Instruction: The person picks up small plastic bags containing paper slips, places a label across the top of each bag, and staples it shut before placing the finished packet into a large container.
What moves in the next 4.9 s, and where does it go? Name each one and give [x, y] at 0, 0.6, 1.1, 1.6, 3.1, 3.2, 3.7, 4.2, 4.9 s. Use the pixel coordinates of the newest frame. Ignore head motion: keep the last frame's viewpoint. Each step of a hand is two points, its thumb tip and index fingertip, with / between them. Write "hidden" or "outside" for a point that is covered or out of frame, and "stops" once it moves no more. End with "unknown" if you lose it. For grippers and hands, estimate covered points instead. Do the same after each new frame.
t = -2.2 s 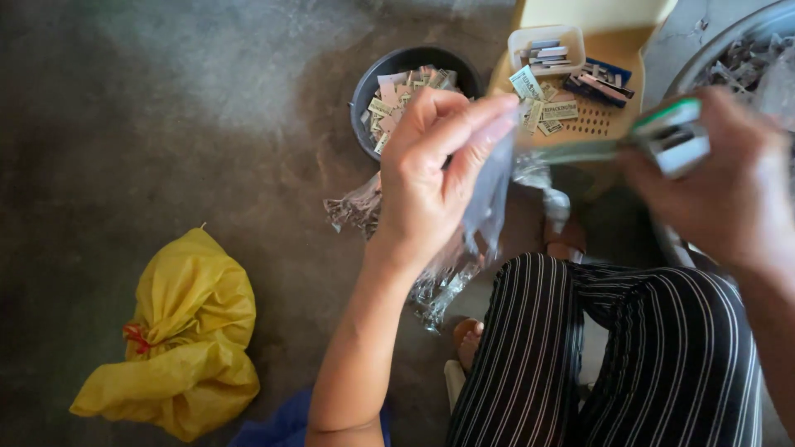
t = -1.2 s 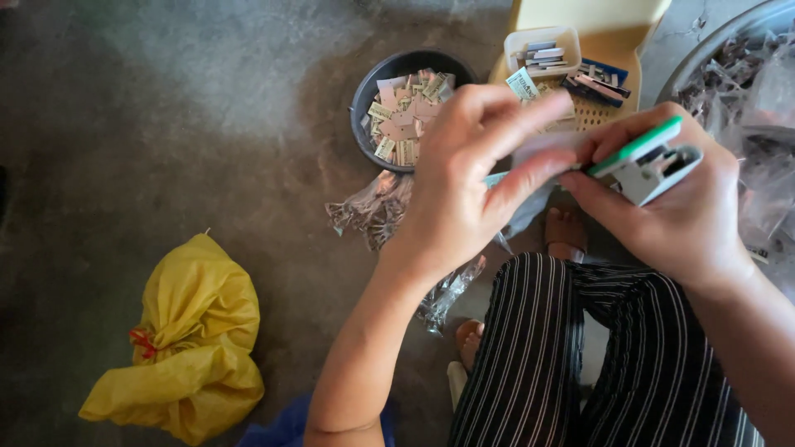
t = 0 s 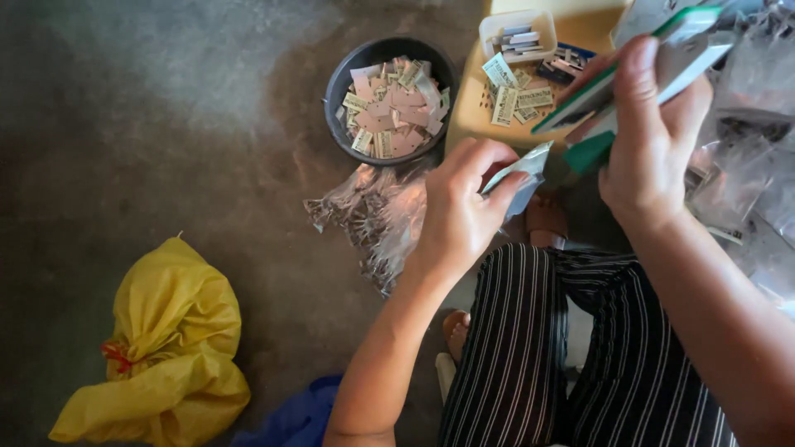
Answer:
green and white stapler: [627, 89] [620, 147] hidden hidden [604, 145] [581, 148] [598, 151] [607, 171] [645, 169]
folded printed paper label: [519, 165] [511, 153] hidden hidden [538, 168] [528, 168] [528, 160] [536, 188] [528, 184]
small clear plastic bag: [522, 196] [510, 198] hidden hidden [544, 188] [542, 185] [529, 199] [533, 221] [528, 226]
small clear plastic bag: hidden hidden [441, 276] [440, 245] [438, 176] [445, 162] [509, 194] [503, 204] [505, 242]
left hand: [524, 173]/[510, 157] [527, 162]/[513, 139] [445, 285]/[436, 274] [439, 233]/[434, 232] [433, 174]/[423, 157] [436, 155]/[429, 139] [506, 197]/[483, 172] [502, 189]/[495, 169] [513, 233]/[515, 204]
right hand: [645, 52]/[606, 69] [590, 119]/[591, 120] unknown

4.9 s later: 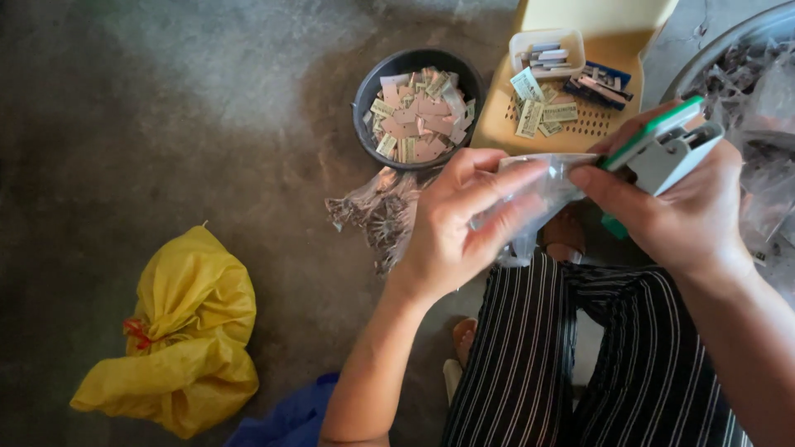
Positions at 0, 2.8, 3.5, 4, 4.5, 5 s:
green and white stapler: [658, 151] hidden [603, 154] [641, 180] [703, 149] [608, 134]
folded printed paper label: [549, 160] hidden [496, 159] [535, 199] [523, 202] [533, 204]
small clear plastic bag: [547, 199] hidden [498, 219] [530, 251] [529, 242] [545, 246]
small clear plastic bag: hidden [418, 209] [508, 188] [543, 251] hidden hidden
left hand: [533, 201]/[537, 172] [417, 210]/[406, 210] [529, 227]/[491, 197] [544, 237]/[559, 210] [531, 203]/[517, 195] [532, 213]/[522, 204]

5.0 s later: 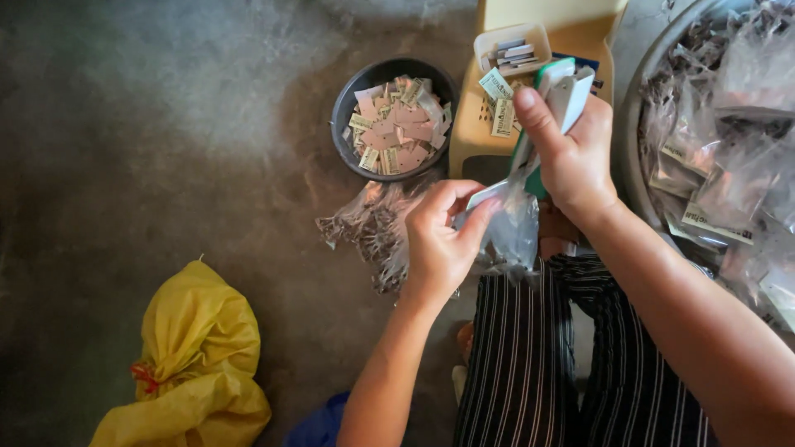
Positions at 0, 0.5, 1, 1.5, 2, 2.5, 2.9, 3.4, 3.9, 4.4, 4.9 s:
green and white stapler: [553, 118] [548, 117] [578, 121] [550, 122] [551, 132] [644, 98] [571, 158] [546, 179] [560, 155] stops
folded printed paper label: [494, 191] [501, 192] [490, 180] [507, 181] [503, 177] [467, 170] [494, 154] [498, 160] [492, 169] [499, 163] [499, 164]
small clear plastic bag: [511, 230] [517, 229] [505, 217] [527, 222] [514, 219] [477, 218] [495, 206] [513, 200] [489, 204] [505, 191] [497, 200]
left hand: [495, 201]/[485, 193] [512, 203]/[495, 191] [491, 191]/[481, 184] [512, 189]/[500, 178] [497, 187]/[488, 185] [451, 189]/[439, 188] [472, 178]/[456, 175] [504, 191]/[467, 144] [453, 177]/[447, 164] [504, 195]/[480, 140] [482, 183]/[474, 147]
right hand: [522, 98]/[535, 128] [521, 94]/[533, 124] [597, 71]/[572, 86] [531, 91]/[532, 118] [552, 82]/[525, 96] [647, 60]/[618, 68] [529, 174]/[533, 164] [510, 186]/[535, 168] [525, 177]/[541, 156] stops

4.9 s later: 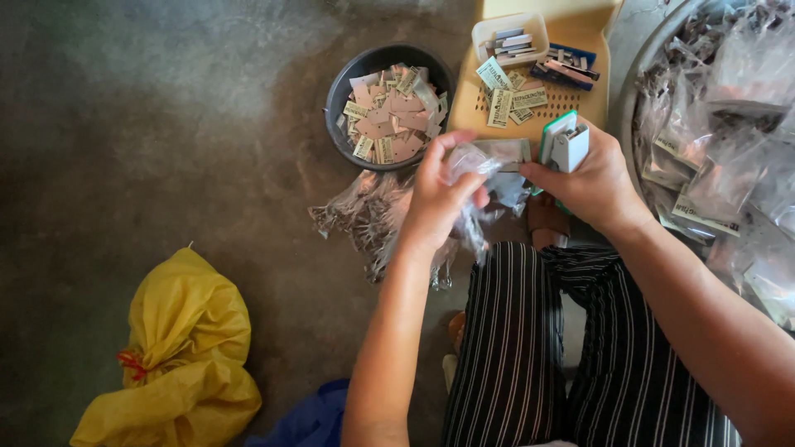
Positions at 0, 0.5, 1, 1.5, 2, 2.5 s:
green and white stapler: [564, 144] [564, 159] [558, 168] [542, 153] [744, 148] outside
folded printed paper label: [499, 153] [505, 161] [496, 181] [503, 183] hidden hidden
small clear plastic bag: [497, 189] [495, 170] [494, 167] [499, 233] [710, 142] outside
left hand: [482, 171]/[475, 135] [508, 187]/[479, 167] [510, 200]/[451, 111] [524, 210]/[523, 160] [538, 275]/[540, 248] [521, 263]/[523, 244]
right hand: [524, 170]/[538, 145] [533, 170]/[530, 152] [535, 173]/[536, 163] [532, 188]/[539, 159] [792, 90]/outside outside

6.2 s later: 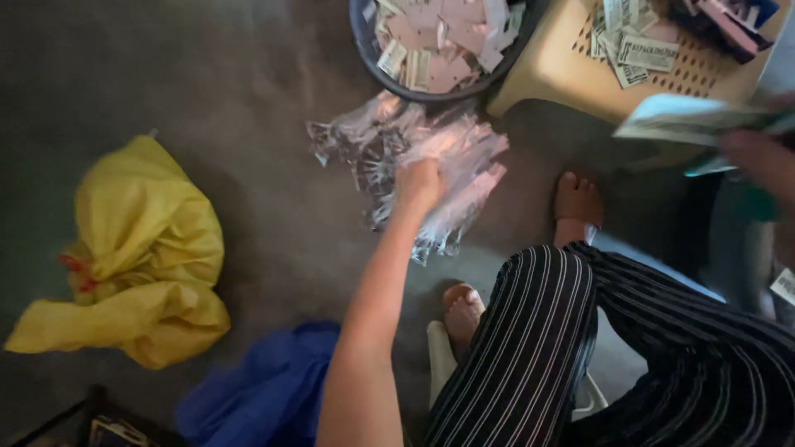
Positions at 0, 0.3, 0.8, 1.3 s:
green and white stapler: [745, 168] [706, 135] outside outside
folded printed paper label: [683, 120] [604, 157] [701, 169] [697, 221]
small clear plastic bag: [437, 155] [518, 122] [692, 227] [666, 313]
left hand: [444, 169]/[441, 169] [530, 110]/[507, 125] [740, 295]/[681, 186] [709, 248]/[733, 226]
right hand: [723, 145]/[721, 134] [648, 163]/[693, 130] outside [781, 226]/outside

